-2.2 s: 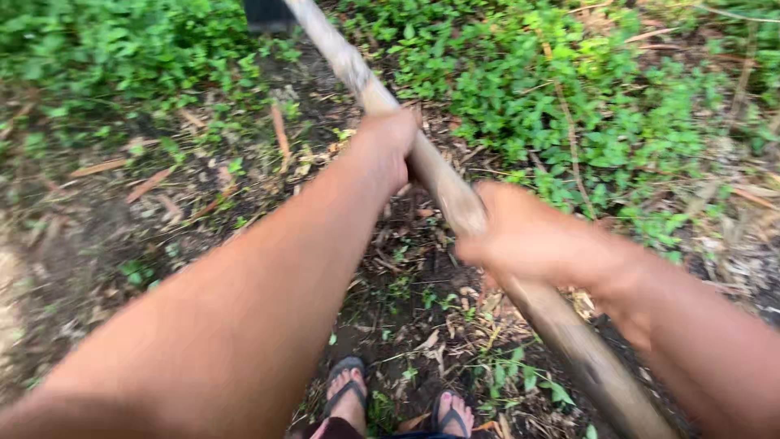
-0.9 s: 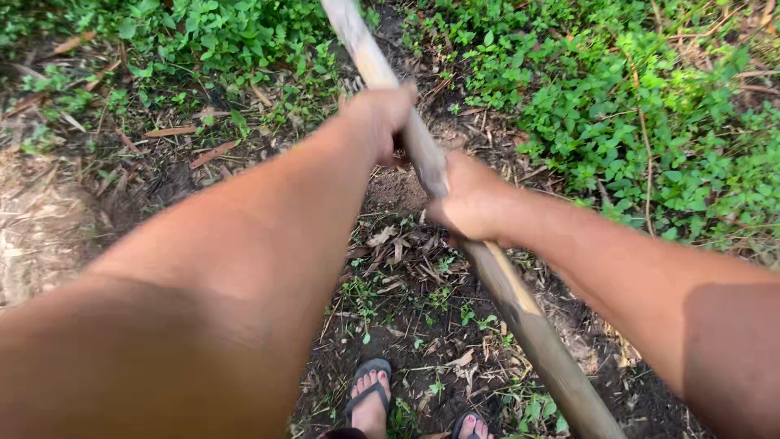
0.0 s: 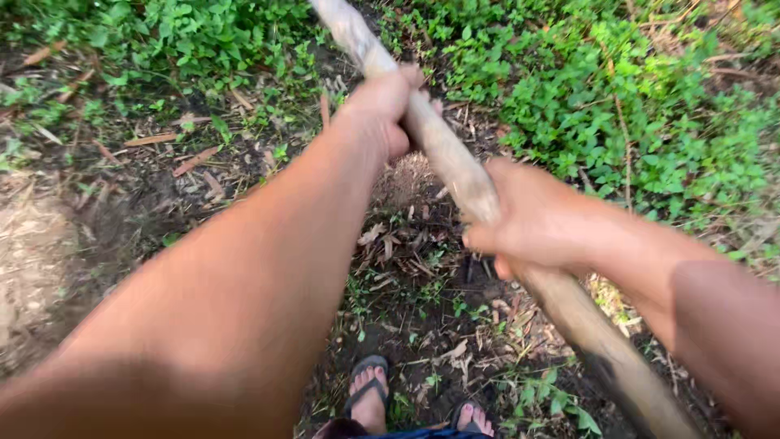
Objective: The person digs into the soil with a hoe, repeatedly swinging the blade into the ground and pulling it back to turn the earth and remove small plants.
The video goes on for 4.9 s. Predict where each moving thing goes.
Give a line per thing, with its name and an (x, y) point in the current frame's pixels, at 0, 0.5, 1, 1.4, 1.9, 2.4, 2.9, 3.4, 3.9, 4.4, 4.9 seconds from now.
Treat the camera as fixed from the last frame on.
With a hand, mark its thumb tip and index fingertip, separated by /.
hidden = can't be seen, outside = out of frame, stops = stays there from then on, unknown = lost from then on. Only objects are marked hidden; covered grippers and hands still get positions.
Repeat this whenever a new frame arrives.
hoe with wooden handle: (439, 144) (442, 285) (465, 186) (423, 284) (434, 243) (371, 214) (390, 229) (381, 134) (414, 273) (413, 165) (450, 299)
left hand: (423, 78)/(421, 84) (487, 303)/(491, 321) (450, 125)/(450, 141) (456, 292)/(458, 308) (436, 215)/(433, 221) (365, 181)/(376, 200) (418, 221)/(416, 228) (356, 52)/(357, 65) (447, 275)/(455, 289) (393, 110)/(394, 126) (506, 316)/(505, 321)
right hand: (465, 240)/(477, 210) (573, 430)/(563, 427) (489, 279)/(500, 257) (538, 424)/(531, 382) (509, 371)/(507, 334) (390, 261)/(392, 235) (502, 375)/(497, 338) (397, 197)/(403, 164) (515, 409)/(496, 364) (430, 237)/(433, 212) (563, 408)/(550, 380)

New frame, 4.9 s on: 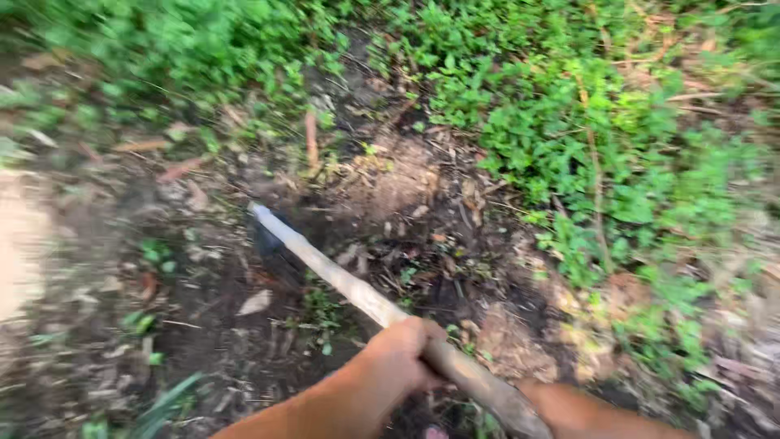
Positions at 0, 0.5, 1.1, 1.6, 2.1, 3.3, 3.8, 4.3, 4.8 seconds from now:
hoe with wooden handle: (385, 312) (396, 218) (372, 324) (404, 218) (393, 344) (395, 333) (369, 184) (299, 286) (309, 270)
left hand: (441, 331)/(442, 337) (379, 163)/(376, 172) (430, 341)/(436, 349) (398, 170)/(401, 176) (441, 380)/(443, 374) (455, 354)/(457, 363) (340, 108)/(351, 127) (294, 281)/(305, 294) (331, 263)/(345, 272)
right hand: (475, 422)/(469, 395) (453, 329)/(456, 291) outside (419, 308)/(429, 287) outside outside/(496, 438) (390, 291)/(400, 248) (334, 352)/(341, 341) outside/(404, 407)

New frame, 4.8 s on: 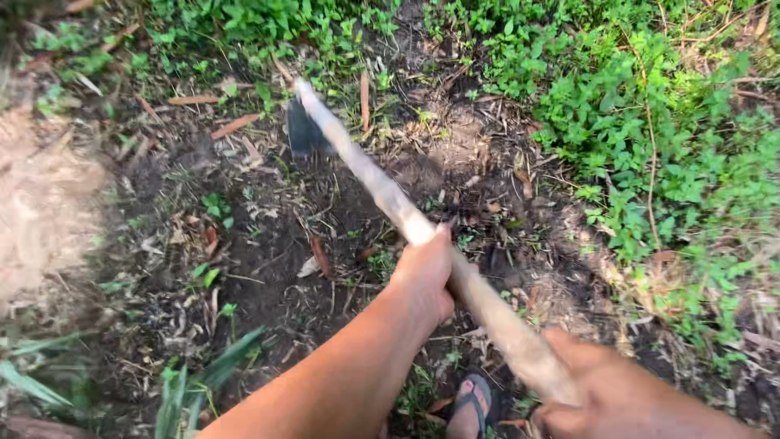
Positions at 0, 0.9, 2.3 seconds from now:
hoe with wooden handle: (420, 232) (411, 273) (446, 203)
left hand: (441, 225)/(445, 236) (437, 274)/(438, 286) (442, 165)/(437, 170)
right hand: (536, 396)/(525, 362) (501, 389)/(499, 364) (506, 325)/(507, 295)

